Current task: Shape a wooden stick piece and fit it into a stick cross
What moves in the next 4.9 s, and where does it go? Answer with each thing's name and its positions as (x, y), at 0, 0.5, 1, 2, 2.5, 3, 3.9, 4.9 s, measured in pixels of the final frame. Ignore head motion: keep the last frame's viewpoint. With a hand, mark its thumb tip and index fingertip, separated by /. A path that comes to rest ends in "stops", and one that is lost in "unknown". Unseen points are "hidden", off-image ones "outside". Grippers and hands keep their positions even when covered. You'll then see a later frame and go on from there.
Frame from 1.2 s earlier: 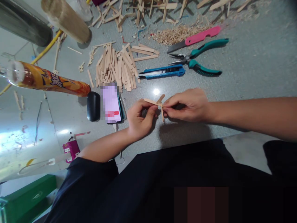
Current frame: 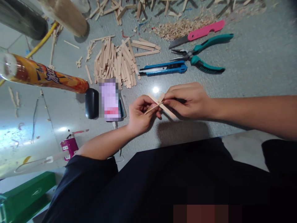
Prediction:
wooden stick cross: (159, 103) (157, 101) (157, 96) (158, 98) (160, 101) (157, 99) stops
left hand: (160, 105)/(155, 107) (163, 104)/(153, 106) (157, 97)/(155, 100) (160, 102)/(153, 105) (163, 108)/(157, 107) (158, 100)/(154, 102) (162, 99)/(155, 103) (161, 99)/(153, 104)
right hand: (163, 102)/(161, 108) (159, 102)/(159, 109) (160, 100)/(161, 102) (159, 100)/(163, 103) (162, 104)/(162, 107) (166, 117)/(161, 99) (163, 104)/(160, 106) (161, 95)/(157, 101)

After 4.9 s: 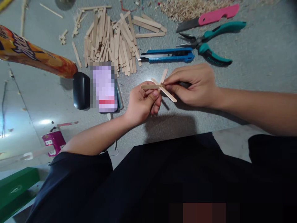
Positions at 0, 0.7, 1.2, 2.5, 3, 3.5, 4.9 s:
wooden stick cross: (161, 87) (165, 73) (195, 1) hidden hidden hidden hidden
blue utility knife: (168, 56) (168, 56) (168, 56) (168, 56) (168, 56) (168, 56) (228, 26)
left hand: (169, 87)/(155, 95) (161, 89)/(158, 86) (174, 113)/(171, 111) unknown
right hand: (165, 84)/(160, 91) (177, 75)/(174, 76) (199, 1)/(197, 2) unknown

